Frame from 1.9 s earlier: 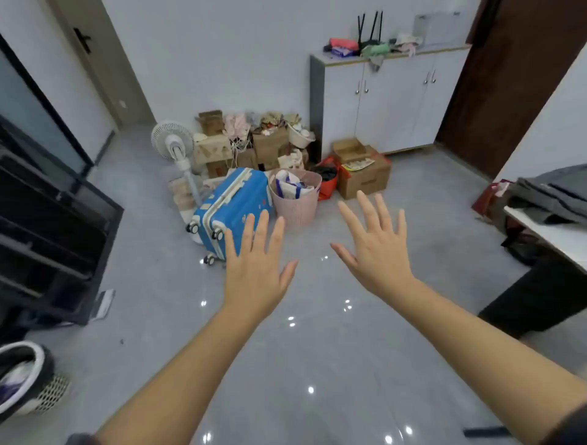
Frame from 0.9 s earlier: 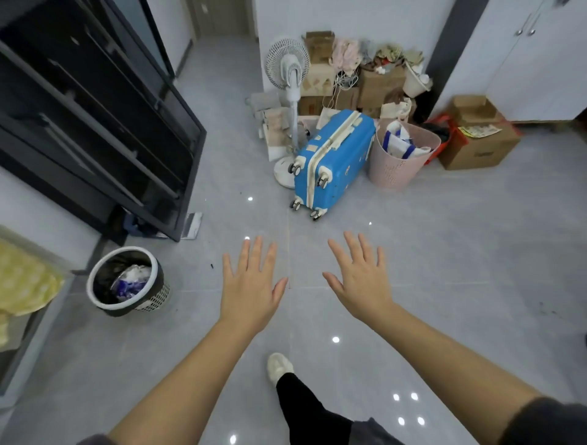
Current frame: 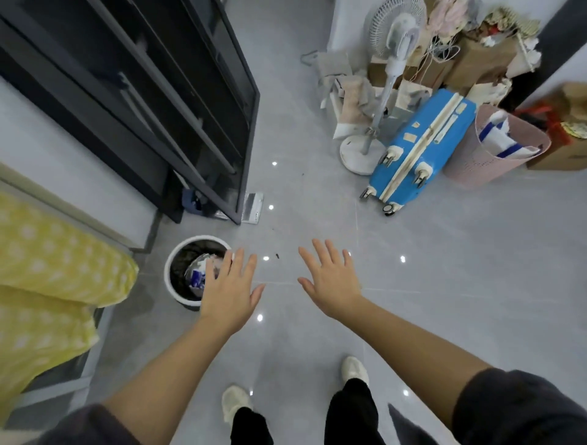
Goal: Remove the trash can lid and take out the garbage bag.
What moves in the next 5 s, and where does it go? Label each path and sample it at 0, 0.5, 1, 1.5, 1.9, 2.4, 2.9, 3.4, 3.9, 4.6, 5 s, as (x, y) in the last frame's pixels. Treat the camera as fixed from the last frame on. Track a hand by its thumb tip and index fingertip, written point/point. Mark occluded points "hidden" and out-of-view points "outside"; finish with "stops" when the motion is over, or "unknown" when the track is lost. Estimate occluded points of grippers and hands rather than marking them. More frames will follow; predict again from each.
white plastic trash can ring lid: (197, 270) (197, 270) (201, 273) (194, 269) (210, 254) (268, 254) (273, 267) stops
left hand: (258, 287)/(247, 261) (197, 281)/(185, 271) (171, 282)/(164, 278) (162, 284)/(156, 274) (178, 267)/(169, 255) (243, 259)/(240, 249) (254, 273)/(249, 271) (256, 274)/(259, 271) (254, 278)/(250, 273) (224, 299)/(219, 293) (213, 299)/(213, 299)
right hand: (300, 274)/(304, 244) (229, 276)/(230, 259) (230, 260)/(233, 256) (226, 259)/(225, 253) (241, 248)/(244, 242) (294, 252)/(299, 253) (294, 264)/(302, 260) (300, 263)/(305, 258) (280, 256)/(284, 250) (231, 269)/(229, 273) (231, 274)/(229, 276)

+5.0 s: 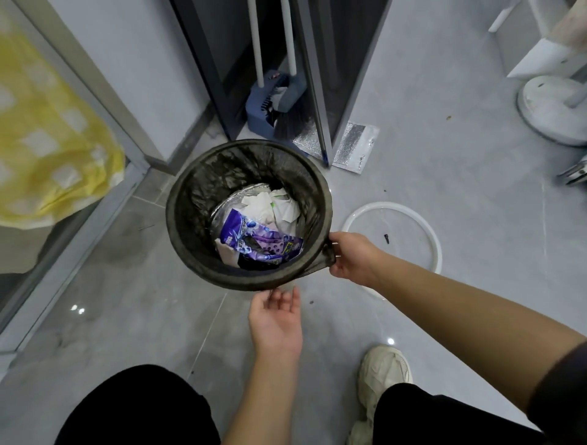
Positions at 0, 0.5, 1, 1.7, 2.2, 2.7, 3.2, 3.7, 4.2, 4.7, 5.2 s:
black garbage bag: (249, 215) (247, 215) (244, 215) (244, 209) (253, 212) (271, 230) (271, 231) (274, 230) (274, 224) (271, 217) (269, 248)
left hand: (275, 288)/(278, 287) (302, 277)/(305, 277) (286, 259)/(291, 256) (203, 242)/(197, 249) (187, 266)/(186, 243) (189, 247)/(191, 247) (171, 238)/(177, 228) (175, 196)/(186, 198) (179, 170)/(184, 180) (169, 157)/(174, 182) (210, 273)/(185, 249)
right hand: (326, 241)/(322, 244) (331, 241)/(322, 246) (325, 224)/(317, 221) (333, 203)/(326, 193) (345, 205)/(347, 205) (352, 189)/(348, 197) (368, 196)/(358, 188) (354, 185)/(348, 187) (340, 158)/(335, 162) (339, 141)/(330, 149) (337, 260)/(351, 224)

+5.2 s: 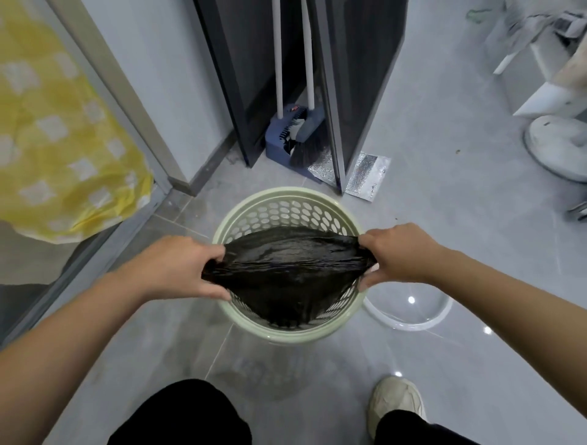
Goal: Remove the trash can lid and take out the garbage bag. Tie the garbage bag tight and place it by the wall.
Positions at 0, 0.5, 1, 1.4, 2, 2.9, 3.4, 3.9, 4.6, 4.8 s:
black garbage bag: (289, 272) (286, 268) (284, 273) (285, 278) (280, 283) (261, 239) (347, 199) (584, 291) (478, 326) (476, 323)
left hand: (232, 294)/(209, 269) (242, 245)/(256, 245) (249, 253)/(249, 250) (276, 252)/(277, 242) (247, 232)/(241, 223) (202, 232)/(195, 231) (241, 200)/(229, 184) (423, 237)/(427, 246) (380, 294)/(379, 300) (365, 283)/(352, 280)
right hand: (354, 287)/(368, 252) (327, 249)/(325, 261) (306, 246)/(322, 258) (265, 283)/(261, 230) (250, 251)/(247, 255) (261, 151)/(269, 182) (462, 8)/(444, 48) outside (519, 270)/(501, 281) (517, 272)/(502, 281)

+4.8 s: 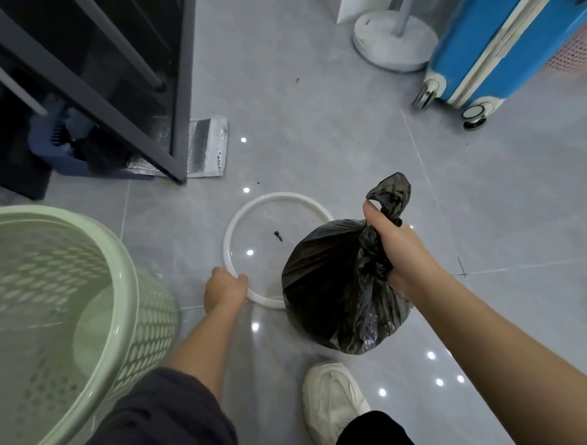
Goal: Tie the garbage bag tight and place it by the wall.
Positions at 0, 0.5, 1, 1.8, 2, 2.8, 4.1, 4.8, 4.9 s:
white plastic trash can ring lid: (280, 250) (280, 238) (194, 169) outside outside (7, 335) outside stops
black garbage bag: (345, 282) (348, 282) (347, 247) (164, 300) (152, 322) (148, 351) (217, 289) (203, 299) (203, 304)
left hand: (243, 277)/(231, 280) (233, 261)/(219, 257) (119, 179)/(115, 172) outside outside outside (195, 272)/(188, 279) (173, 261)/(172, 269) (179, 269)/(176, 280)
right hand: (361, 202)/(354, 218) (376, 201)/(367, 217) (358, 149)/(355, 175) (90, 121)/(138, 175) (79, 168)/(120, 212) (64, 228)/(112, 264) (199, 217)/(204, 236) (186, 250)/(201, 278) (182, 251)/(189, 277)

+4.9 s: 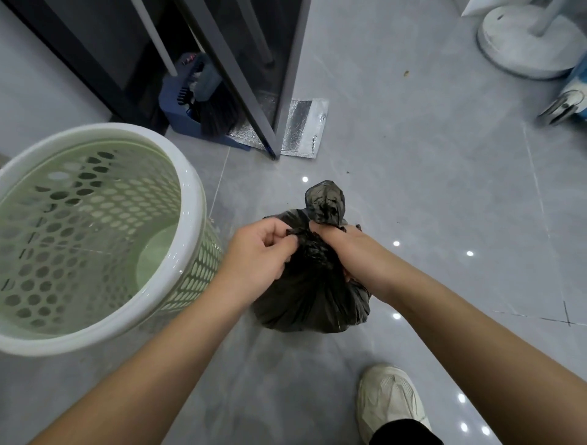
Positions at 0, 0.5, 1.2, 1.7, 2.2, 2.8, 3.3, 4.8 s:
black garbage bag: (312, 277) (303, 301) (302, 307) (303, 306) (302, 309) (300, 310) (301, 308) (310, 310)
left hand: (292, 238)/(293, 247) (310, 269)/(316, 259) (295, 260)/(296, 264) (290, 268)/(298, 254) (279, 274)/(290, 260) (282, 290)/(294, 270) (303, 292)/(276, 304) (291, 270)/(278, 275)
right hand: (305, 221)/(301, 248) (278, 287)/(287, 287) (291, 282)/(309, 282) (300, 281)/(315, 283) (301, 283)/(312, 282) (300, 287)/(305, 284) (307, 285)/(311, 278) (308, 275)/(331, 279)

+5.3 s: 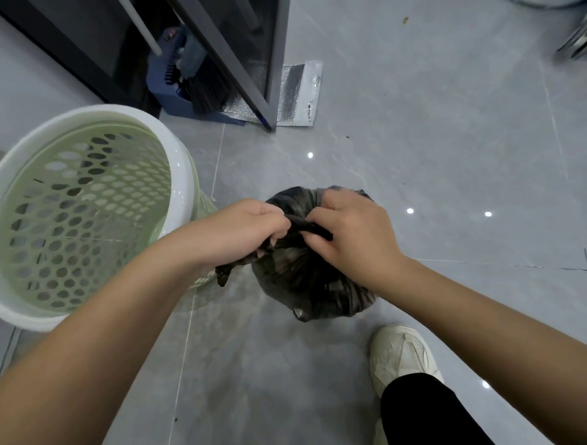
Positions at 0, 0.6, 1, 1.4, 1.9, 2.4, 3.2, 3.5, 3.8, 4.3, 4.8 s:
black garbage bag: (310, 261) (310, 276) (311, 258) (307, 257) (303, 261) (300, 254) (307, 271) (295, 250) (302, 258) (303, 272) (297, 265)
left hand: (291, 227)/(278, 240) (277, 229)/(270, 243) (280, 222)/(268, 236) (281, 214)/(267, 239) (278, 211)/(270, 238) (279, 210)/(270, 238) (277, 211)/(267, 238) (277, 211)/(266, 236) (274, 212)/(265, 236) (275, 214)/(264, 238) (277, 220)/(270, 244)
right hand: (302, 231)/(313, 227) (294, 236)/(309, 234) (290, 229)/(288, 214) (291, 233)/(311, 231) (285, 229)/(301, 225) (288, 228)/(304, 222) (282, 234)/(301, 231) (281, 232)/(305, 223) (293, 227)/(304, 226) (285, 229)/(299, 228) (288, 230)/(306, 232)

